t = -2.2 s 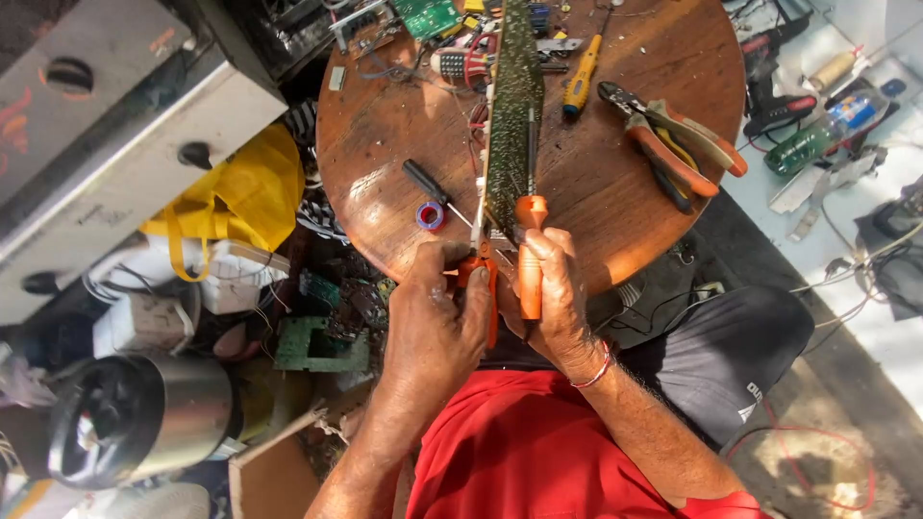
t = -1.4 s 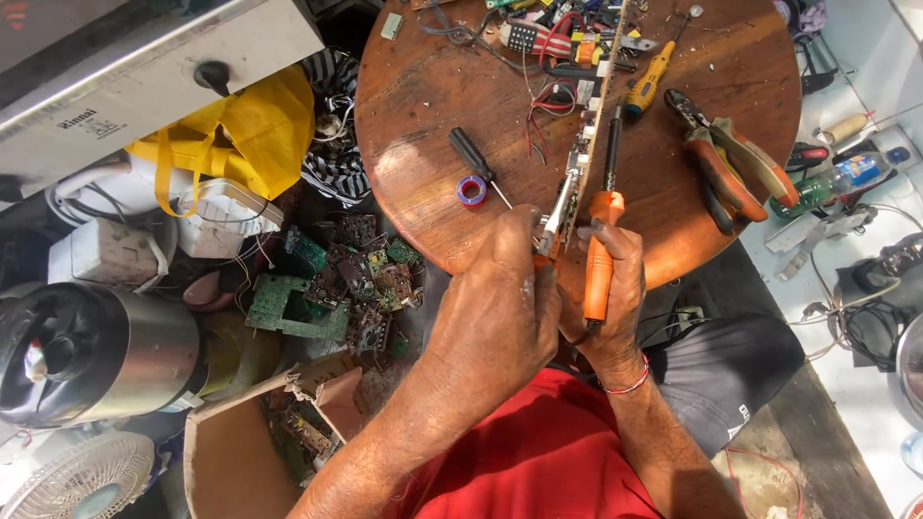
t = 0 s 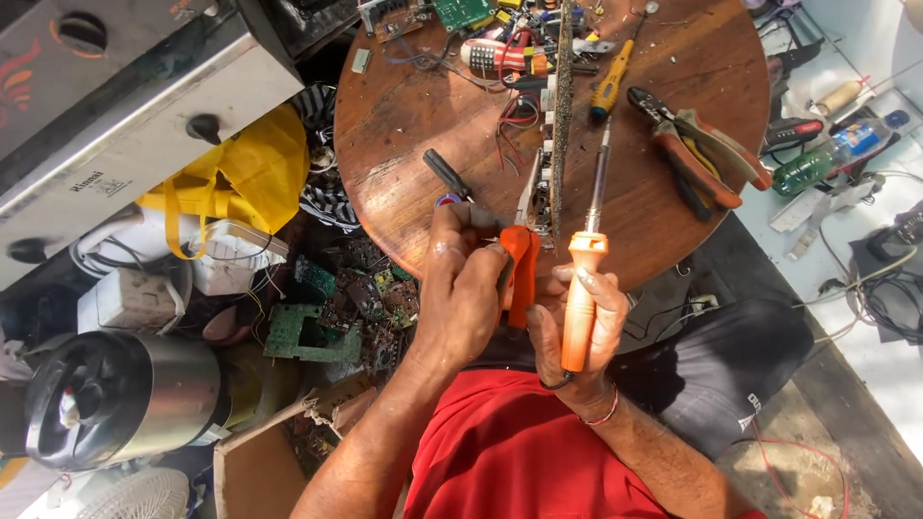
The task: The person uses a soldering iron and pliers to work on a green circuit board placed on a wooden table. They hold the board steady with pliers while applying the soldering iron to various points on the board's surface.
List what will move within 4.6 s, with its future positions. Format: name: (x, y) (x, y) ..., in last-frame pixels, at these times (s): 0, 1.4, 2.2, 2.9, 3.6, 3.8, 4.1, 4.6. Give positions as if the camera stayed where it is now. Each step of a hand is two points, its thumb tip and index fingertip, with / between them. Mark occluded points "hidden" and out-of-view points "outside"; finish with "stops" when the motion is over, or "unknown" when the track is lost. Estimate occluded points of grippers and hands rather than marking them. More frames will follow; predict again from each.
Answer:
large green circuit board: (560, 115) (568, 99) (517, 150) (506, 181) (500, 214) (500, 214) (493, 224) (494, 208)
orange soldering iron: (588, 245) (591, 207) (586, 251) (529, 328) (509, 342) (504, 348) (501, 355) (547, 349)
orange needle-nose pliers: (521, 248) (519, 250) (478, 299) (477, 317) (464, 350) (461, 351) (457, 358) (446, 352)
left hand: (495, 248)/(491, 219) (549, 297)/(533, 223) (479, 320)/(491, 296) (464, 314)/(496, 309) (451, 347)/(479, 339) (450, 349)/(477, 341) (447, 355)/(471, 359) (443, 353)/(463, 353)
right hand: (529, 307)/(578, 275) (542, 287)/(582, 243) (555, 328)/(577, 280) (534, 392)/(528, 347) (521, 396)/(513, 358) (514, 401)/(507, 362) (503, 405)/(501, 369) (559, 397)/(562, 361)

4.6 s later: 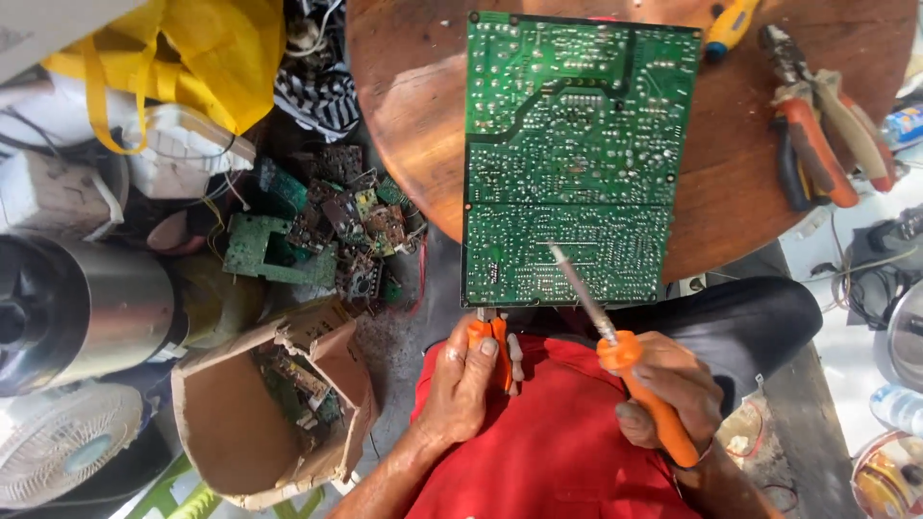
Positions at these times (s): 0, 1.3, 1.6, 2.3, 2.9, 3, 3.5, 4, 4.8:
large green circuit board: (575, 164) (664, 139) (667, 139) (669, 137) (661, 137) (666, 137) (662, 136) (658, 135) (632, 148)
orange soldering iron: (620, 352) (706, 405) (703, 402) (699, 396) (710, 396) (705, 393) (709, 360) (720, 329) (690, 345)
orange needle-nose pliers: (490, 334) (620, 330) (622, 327) (627, 325) (620, 324) (625, 324) (620, 323) (614, 324) (523, 325)
left hand: (490, 338)/(508, 336) (631, 339)/(634, 338) (634, 335)/(633, 341) (641, 335)/(644, 340) (636, 335)/(634, 331) (641, 334)/(641, 337) (633, 335)/(634, 331) (625, 335)/(624, 318) (529, 337)/(544, 318)
right hand: (628, 408)/(642, 371) (702, 464)/(720, 429) (698, 456)/(718, 423) (700, 452)/(712, 417) (712, 450)/(721, 415) (710, 446)/(717, 416) (761, 398)/(720, 365) (766, 353)/(751, 331) (740, 384)/(714, 346)

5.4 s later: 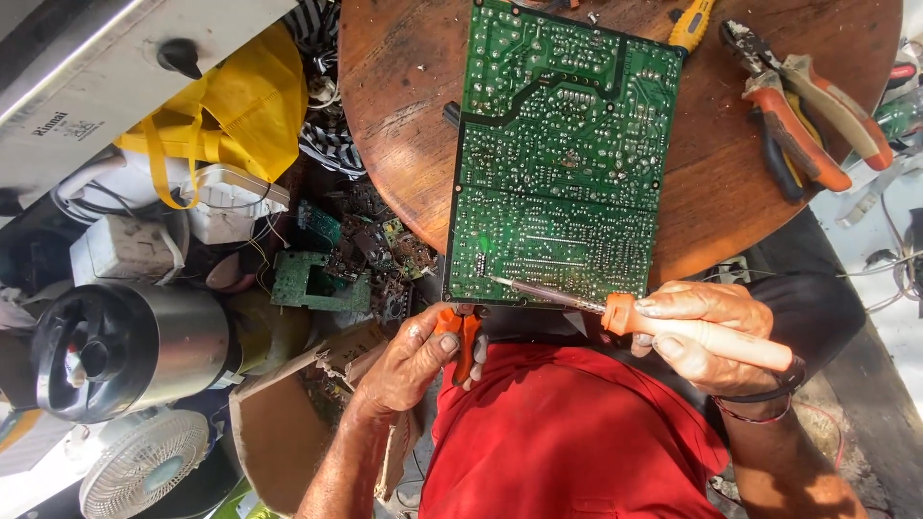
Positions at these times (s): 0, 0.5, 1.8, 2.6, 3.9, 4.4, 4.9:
orange soldering iron: (620, 313) (609, 297) (600, 306) (610, 293) (619, 308) (612, 297) (607, 274)
left hand: (456, 337)/(478, 345) (447, 332)/(471, 332) (446, 328)/(463, 337) (450, 329)/(475, 314) (456, 337)/(468, 343) (453, 335)/(470, 337) (450, 332)/(471, 335)
right hand: (656, 338)/(647, 307) (647, 313)/(635, 284) (633, 331)/(621, 307) (653, 310)/(639, 286) (674, 327)/(653, 298) (666, 315)/(643, 284) (657, 270)/(636, 262)

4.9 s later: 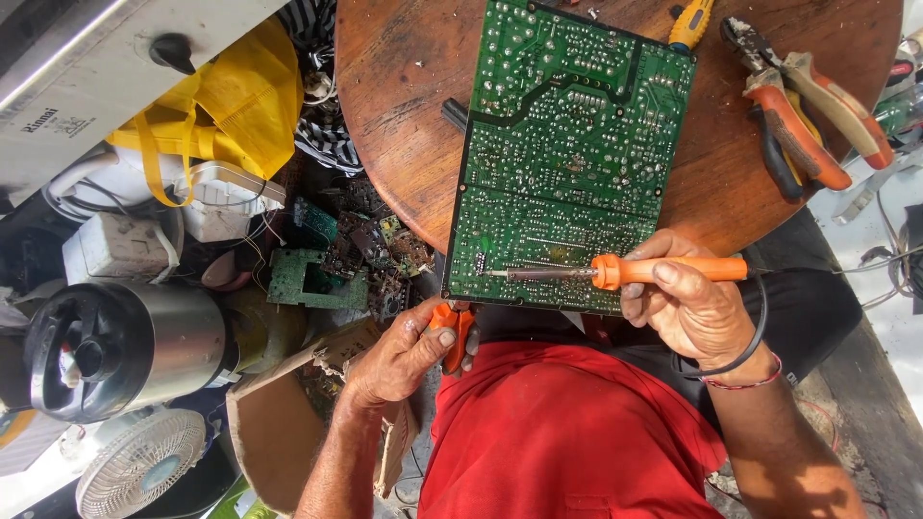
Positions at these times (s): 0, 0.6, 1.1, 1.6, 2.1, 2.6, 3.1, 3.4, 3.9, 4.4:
right hand: (657, 269)/(636, 260) (667, 297)/(640, 263) (666, 299)/(647, 270) (663, 295)/(641, 268) (677, 291)/(653, 266) (668, 295)/(647, 268) stops

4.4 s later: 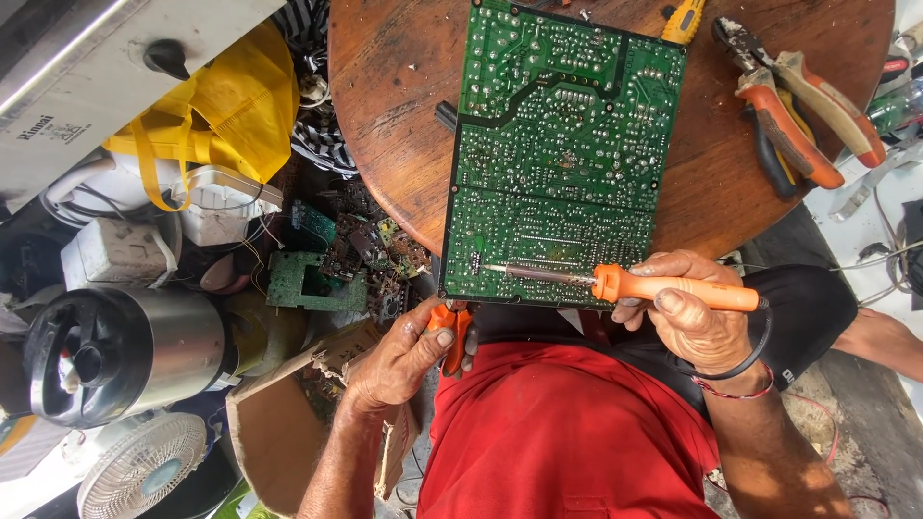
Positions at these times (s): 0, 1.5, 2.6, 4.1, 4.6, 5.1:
left hand: (449, 332)/(472, 323) (451, 332)/(470, 329) (452, 332)/(472, 326) (452, 326)/(473, 301) (449, 323)/(472, 300) (452, 326)/(468, 323)
right hand: (661, 295)/(640, 271) (662, 311)/(650, 279) (655, 307)/(634, 278) (642, 307)/(628, 284) (630, 321)/(625, 292) (650, 313)/(636, 284)

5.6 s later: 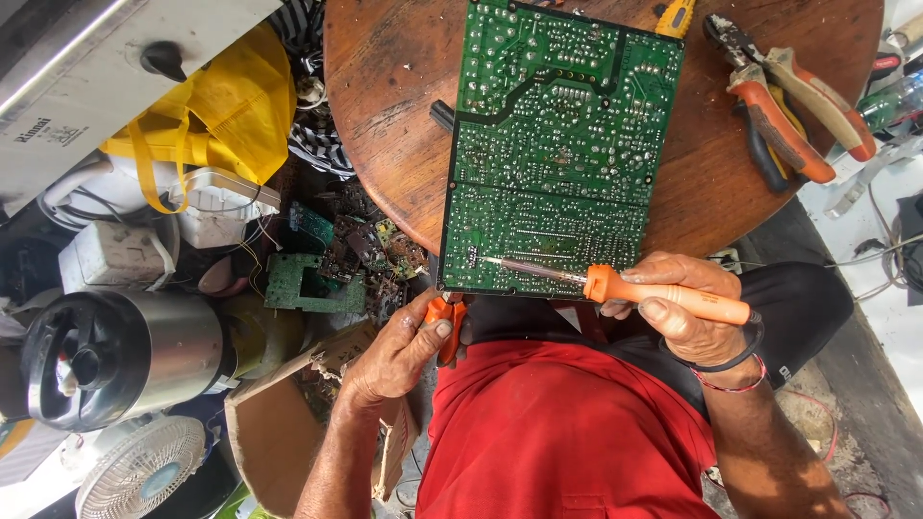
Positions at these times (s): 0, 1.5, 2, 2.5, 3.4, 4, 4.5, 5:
orange soldering iron: (600, 283) (601, 275) (600, 277) (589, 266) (584, 270) (580, 276) (575, 288) (575, 301)
left hand: (448, 322)/(462, 324) (447, 321)/(472, 301) (446, 322)/(469, 308) (444, 320)/(460, 319) (444, 317)/(463, 298) (441, 315)/(463, 297) (444, 316)/(465, 295) (449, 313)/(470, 294)
right hand: (646, 301)/(629, 275) (648, 290)/(629, 270) (646, 290)/(626, 270) (632, 279)/(609, 261) (622, 292)/(609, 267) (617, 303)/(605, 276) (600, 322)/(592, 293) (599, 332)/(597, 302)

